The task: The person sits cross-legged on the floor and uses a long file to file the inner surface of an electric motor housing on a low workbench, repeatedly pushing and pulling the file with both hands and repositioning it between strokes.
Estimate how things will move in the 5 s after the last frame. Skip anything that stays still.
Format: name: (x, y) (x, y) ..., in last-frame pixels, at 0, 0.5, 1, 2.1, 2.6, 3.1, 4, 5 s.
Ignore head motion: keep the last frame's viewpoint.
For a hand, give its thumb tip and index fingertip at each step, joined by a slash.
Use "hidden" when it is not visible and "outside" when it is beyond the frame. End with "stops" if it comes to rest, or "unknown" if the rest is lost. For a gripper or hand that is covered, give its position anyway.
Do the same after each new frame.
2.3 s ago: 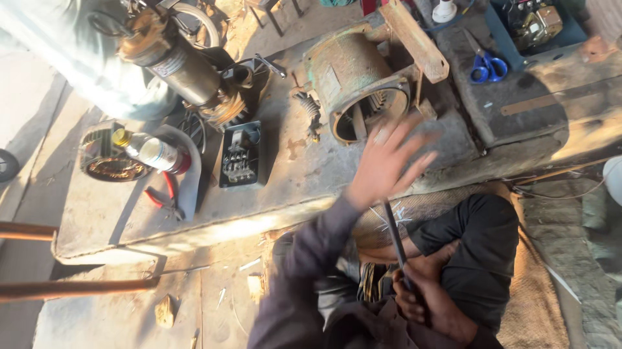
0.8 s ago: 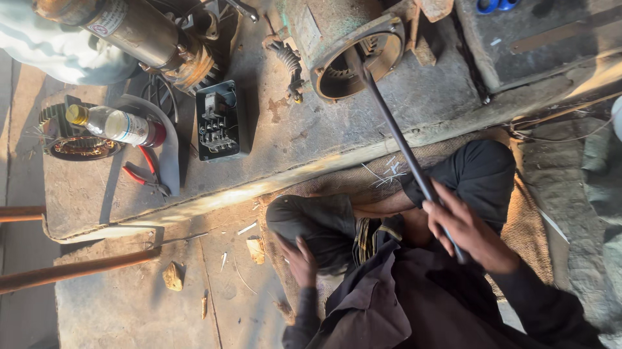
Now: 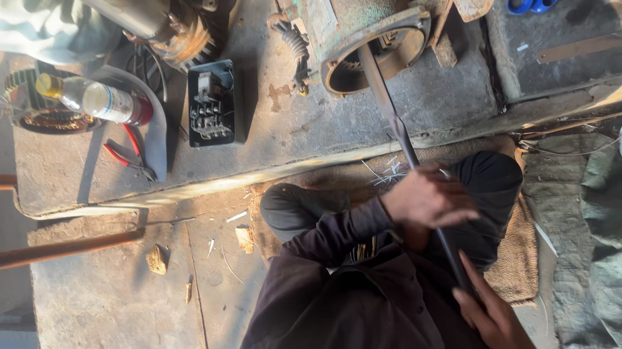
long metal file with rod handle: (411, 156) (399, 124) (382, 98) (389, 97) (407, 138) (386, 92) (393, 118) (398, 120)
left hand: (469, 210)/(466, 197) (454, 163)/(432, 160) (428, 127)/(421, 128) (437, 124)/(421, 128) (456, 184)/(436, 181) (428, 120)/(421, 123) (444, 152)/(429, 153) (453, 157)/(429, 160)
right hand: (454, 274)/(462, 237) (457, 245)/(437, 245) (426, 205)/(412, 225) (435, 199)/(419, 213) (463, 258)/(446, 263) (436, 204)/(421, 209) (448, 235)/(440, 251) (456, 239)/(448, 255)

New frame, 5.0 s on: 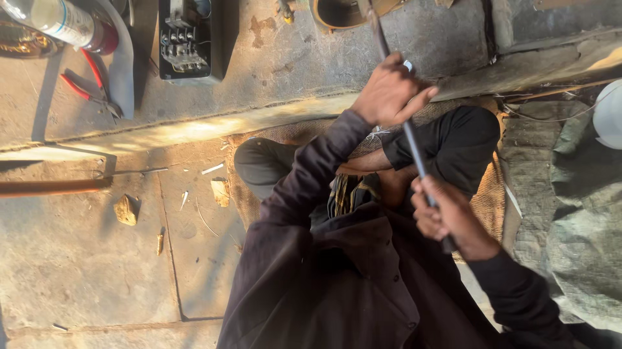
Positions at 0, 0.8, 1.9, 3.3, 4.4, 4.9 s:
long metal file with rod handle: (387, 56) (374, 24) (385, 89) (373, 53) (390, 110) (383, 83)
left hand: (439, 99)/(414, 106) (414, 50)/(397, 55) (429, 165)/(414, 160) (410, 131)/(394, 128) (447, 213)/(422, 207) (429, 184)/(420, 175)
right hand: (433, 184)/(423, 200) (408, 138)/(401, 155) (410, 186)/(408, 205) (400, 144)/(393, 162) (433, 229)/(428, 253) (423, 198)/(417, 220)

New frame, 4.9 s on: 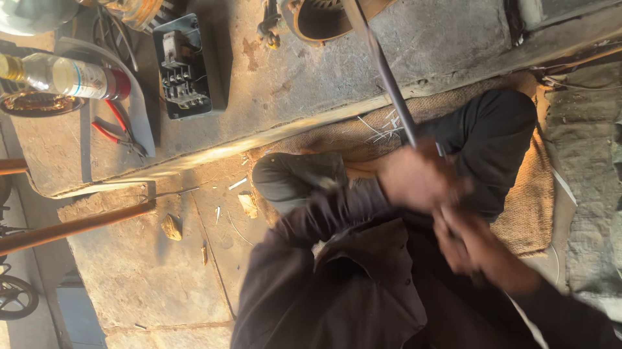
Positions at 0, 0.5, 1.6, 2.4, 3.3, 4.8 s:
long metal file with rod handle: (390, 84) (368, 37) (403, 117) (392, 86) (369, 39) (387, 80)
left hand: (453, 193)/(442, 182) (432, 114)/(398, 118) (471, 206)/(438, 200) (461, 185)/(434, 182) (432, 107)/(398, 114) (435, 125)/(407, 126)
right hand: (448, 207)/(444, 230) (416, 144)/(413, 165) (449, 225)/(443, 241) (439, 208)/(439, 226) (408, 141)/(409, 163) (418, 164)/(420, 185)

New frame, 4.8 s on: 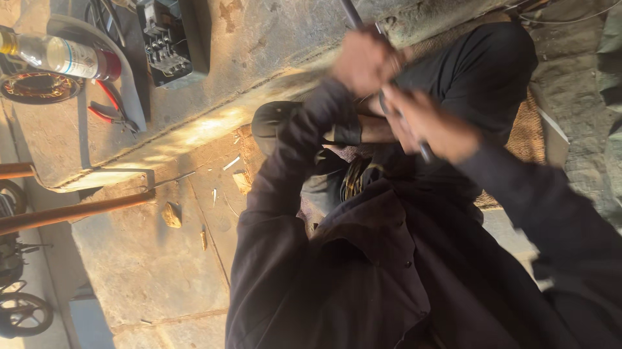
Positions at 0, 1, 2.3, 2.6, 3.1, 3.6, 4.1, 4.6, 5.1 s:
long metal file with rod handle: (352, 14) (385, 69) (373, 57) (379, 62) (376, 39) (351, 19) (365, 8) outside outside
left hand: (406, 58)/(381, 69) (466, 155)/(427, 156) (414, 82)/(391, 88) (414, 93)/(393, 93) (416, 66)/(408, 56) (392, 35)/(370, 53) (410, 37)/(387, 54) outside/(342, 20) (360, 3)/(344, 20)
right hand: (390, 94)/(396, 118) (448, 177)/(444, 200) (434, 164)/(427, 184) (425, 162)/(420, 179) (430, 143)/(420, 162) (405, 115)/(396, 135) (448, 137)/(440, 164) (361, 63)/(361, 84) (355, 66)/(356, 87)

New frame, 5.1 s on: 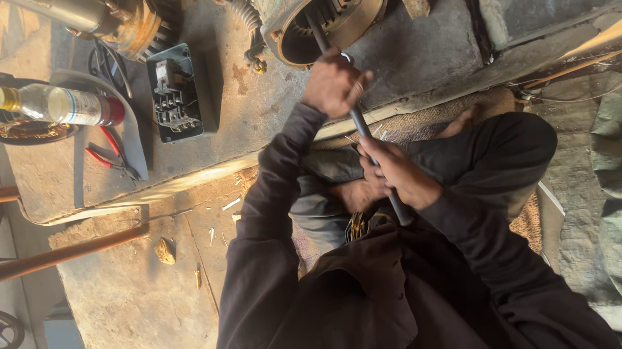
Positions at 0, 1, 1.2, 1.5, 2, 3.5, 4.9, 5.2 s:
long metal file with rod handle: (328, 58) (350, 105) (323, 63) (358, 113) (342, 78) (367, 110) (380, 126) (357, 97)
left hand: (375, 84)/(357, 94) (391, 143)/(368, 146) (368, 89)/(346, 100) (408, 156)/(378, 163) (389, 114)/(364, 118) (415, 148)/(380, 152) (423, 166)/(403, 166) (398, 146)/(381, 143)
right hand: (368, 145)/(368, 164) (391, 199)/(389, 221) (362, 153)/(361, 171) (410, 215)/(409, 241) (385, 173)/(385, 195) (421, 209)/(415, 232) (428, 215)/(430, 235) (398, 191)/(405, 217)

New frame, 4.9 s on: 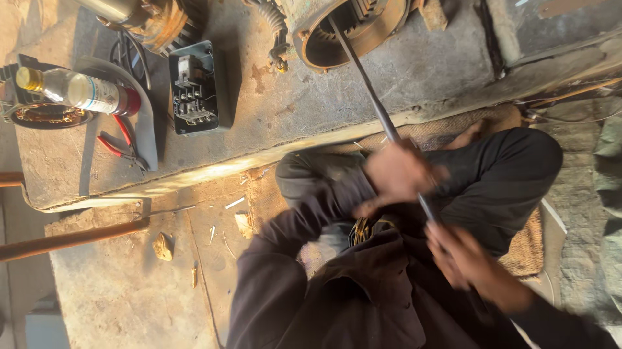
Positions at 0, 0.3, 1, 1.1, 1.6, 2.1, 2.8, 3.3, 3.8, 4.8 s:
long metal file with rod handle: (392, 134) (372, 105) (360, 87) (344, 51) (386, 121) (382, 118) (373, 69) (419, 151) (440, 186) (426, 142)
left hand: (432, 175)/(413, 174) (408, 154)/(392, 150) (395, 128)/(376, 129) (381, 80)/(362, 86) (438, 176)/(408, 176) (424, 170)/(410, 169) (419, 98)/(397, 106) (459, 196)/(442, 193) (495, 263)/(459, 249) (478, 211)/(442, 201)
right hand: (434, 224)/(435, 244) (407, 198)/(412, 224) (395, 177)/(400, 201) (382, 135)/(386, 159) (440, 229)/(424, 245) (427, 214)/(420, 240) (414, 146)/(411, 172) (463, 233)/(460, 257) (504, 295)/(491, 312) (471, 227)/(453, 243)

